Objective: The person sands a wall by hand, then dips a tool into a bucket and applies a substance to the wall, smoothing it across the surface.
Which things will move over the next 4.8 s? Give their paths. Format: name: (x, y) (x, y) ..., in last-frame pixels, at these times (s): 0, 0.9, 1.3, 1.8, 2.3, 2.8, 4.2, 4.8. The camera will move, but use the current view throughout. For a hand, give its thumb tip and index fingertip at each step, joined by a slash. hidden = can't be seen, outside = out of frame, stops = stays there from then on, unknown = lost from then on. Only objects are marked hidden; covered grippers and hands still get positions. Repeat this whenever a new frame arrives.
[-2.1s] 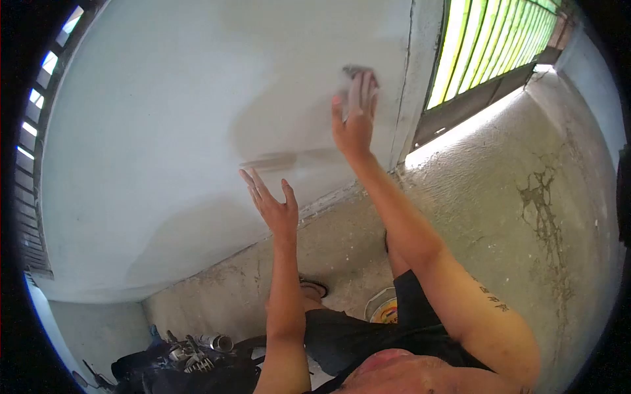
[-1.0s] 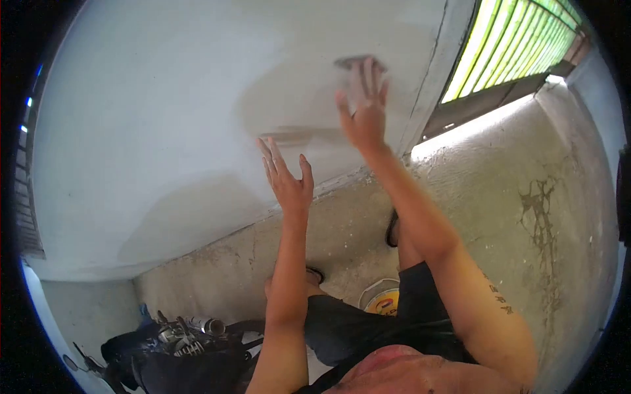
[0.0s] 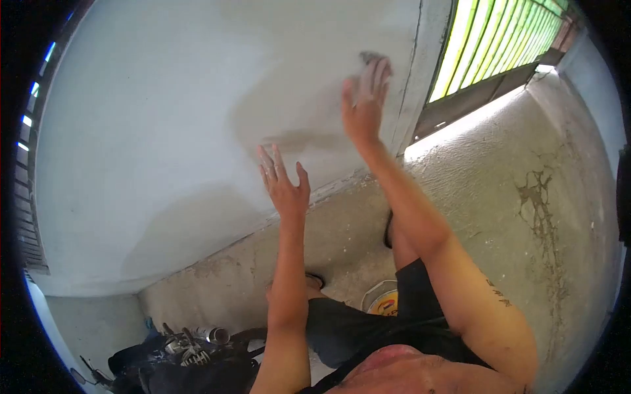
folded gray sandpaper: (375, 62) (370, 67) (365, 108) (399, 119) (377, 125) (376, 128) (345, 148) (338, 150)
left hand: (296, 165)/(273, 144) (331, 159)/(313, 135) (328, 160)/(312, 138) (321, 158)/(299, 137) (318, 161)/(298, 137) (312, 165)/(288, 143) (311, 171)/(286, 148) (307, 173)/(280, 151)
right hand: (341, 83)/(371, 63) (371, 81)/(376, 76) (359, 106)/(362, 111) (391, 114)/(393, 116) (376, 122)/(382, 128) (373, 133)/(375, 129) (337, 154)/(344, 152) (333, 152)/(338, 153)

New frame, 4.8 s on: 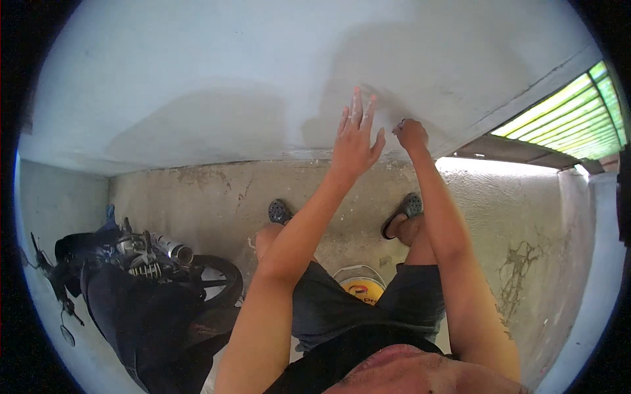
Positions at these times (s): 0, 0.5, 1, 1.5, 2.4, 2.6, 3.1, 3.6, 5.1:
folded gray sandpaper: (399, 125) (390, 119) (381, 112) (372, 120) (358, 120) (355, 120) (345, 109) (338, 106) (375, 113)
left hand: (382, 131)/(373, 95) (381, 130)/(369, 96) (372, 126)/(357, 92) (361, 124)/(332, 90) unknown
right hand: (394, 125)/(397, 128) (380, 125)/(385, 126) (368, 123)/(370, 124) (360, 125)/(366, 126) (342, 118)/(348, 119) (344, 122)/(348, 125) (335, 116)/(338, 120) (335, 106)/(332, 109) (377, 116)/(381, 118)

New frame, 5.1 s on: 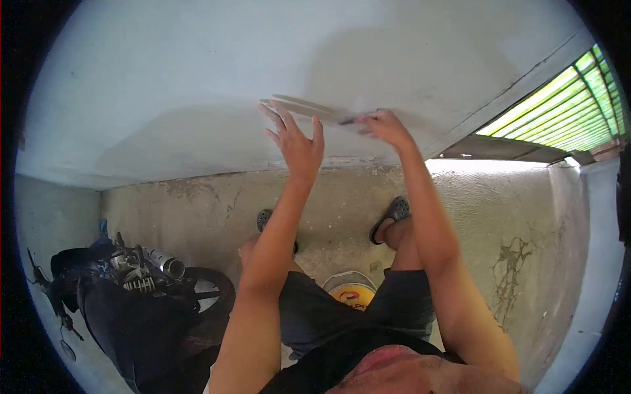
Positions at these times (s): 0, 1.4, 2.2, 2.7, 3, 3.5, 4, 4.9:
folded gray sandpaper: (355, 120) (356, 125) (225, 149) (227, 155) (228, 157) (221, 167) (233, 195) (213, 193)
white paint bucket with yellow label: (351, 295) (351, 295) (351, 295) (351, 295) (334, 295) (343, 296) (331, 302) (322, 281)
left hand: (317, 117)/(271, 100) (296, 116)/(247, 110) (223, 161)/(231, 160) (216, 179)/(214, 183) (227, 165)/(228, 169) (220, 174)/(225, 181) (232, 203)/(238, 207) (211, 201)/(217, 204)
right hand: (356, 124)/(361, 125) (347, 126)/(355, 122) (229, 140)/(231, 152) (319, 300)/(320, 297) (344, 313)/(342, 311) (354, 325)/(356, 313) (340, 312)/(345, 312) (334, 293)/(336, 292)

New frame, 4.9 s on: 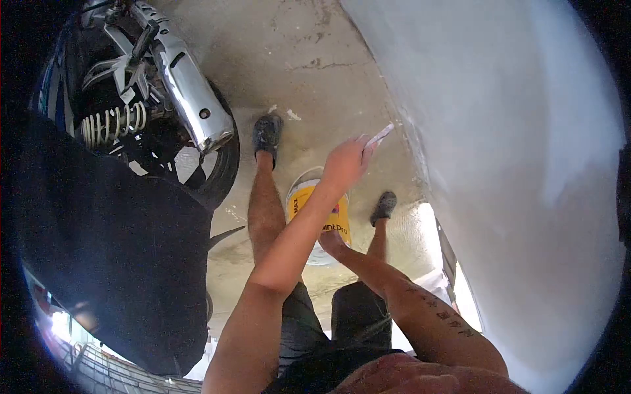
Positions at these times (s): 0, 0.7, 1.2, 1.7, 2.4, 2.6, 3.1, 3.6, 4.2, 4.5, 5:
folded gray sandpaper: (381, 135) (363, 108) (336, 25) (344, 6) (358, 17) (362, 20) (413, 20) outside hidden hidden hidden
white paint bucket with yellow label: (320, 217) (318, 197) (336, 190) stops
left hand: (372, 145)/(366, 145) (357, 117)/(353, 118) (336, 43)/(326, 48) (342, 19)/(332, 25) (356, 26)/(332, 35) (356, 25)/(331, 19) (423, 40)/(404, 29) outside (528, 0)/outside (542, 15)/outside (544, 12)/outside
right hand: (324, 239)/(325, 238) (333, 198)/(337, 195) (350, 53)/(342, 65) (333, 29)/(336, 25) (350, 34)/(357, 20) (358, 35)/(367, 28) (407, 33)/(392, 32) (399, 45)/(396, 33) (349, 63)/(357, 53) (341, 63)/(347, 53) (344, 62)/(349, 51)

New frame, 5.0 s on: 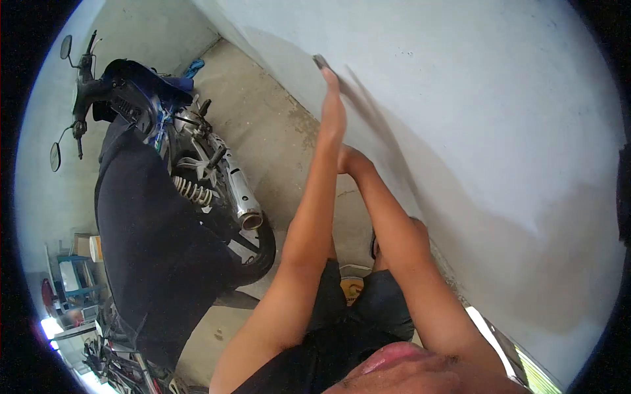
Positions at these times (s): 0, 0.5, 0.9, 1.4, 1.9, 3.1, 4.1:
folded gray sandpaper: (320, 64) (327, 68) (352, 53) (405, 52) (404, 52) (386, 52) (334, 66)
left hand: (321, 73)/(320, 71) (326, 75)/(320, 69) (391, 89)/(350, 51) (454, 121)/(403, 51) (456, 119)/(397, 52) (426, 93)/(379, 51) (360, 83)/(336, 67)

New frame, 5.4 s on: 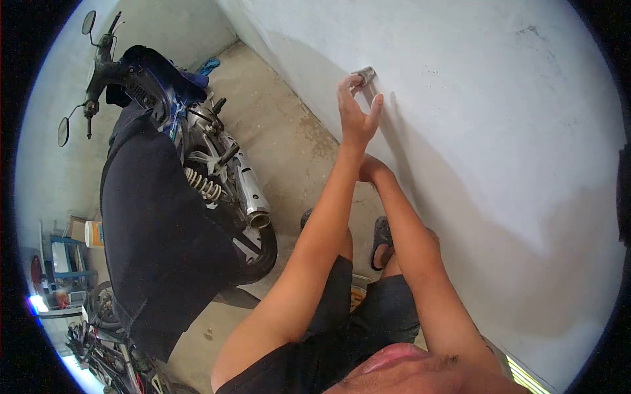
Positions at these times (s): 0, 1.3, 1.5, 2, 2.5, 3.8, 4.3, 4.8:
folded gray sandpaper: (364, 77) (364, 78) (365, 78) (358, 81) (352, 88) (362, 96) (356, 95) (356, 97)
left hand: (381, 93)/(362, 77) (384, 95)/(366, 81) (383, 94)/(364, 78) (379, 97)/(357, 79) (373, 96)/(357, 84) (367, 92)/(356, 92) (376, 102)/(367, 88) (375, 95)/(358, 92)
right hand: (339, 173)/(341, 164) (336, 171)/(338, 156) (337, 175)/(336, 155) (337, 172)/(339, 162) (340, 176)/(347, 167) (352, 184)/(359, 175) (337, 169)/(339, 157) (338, 168)/(345, 158)

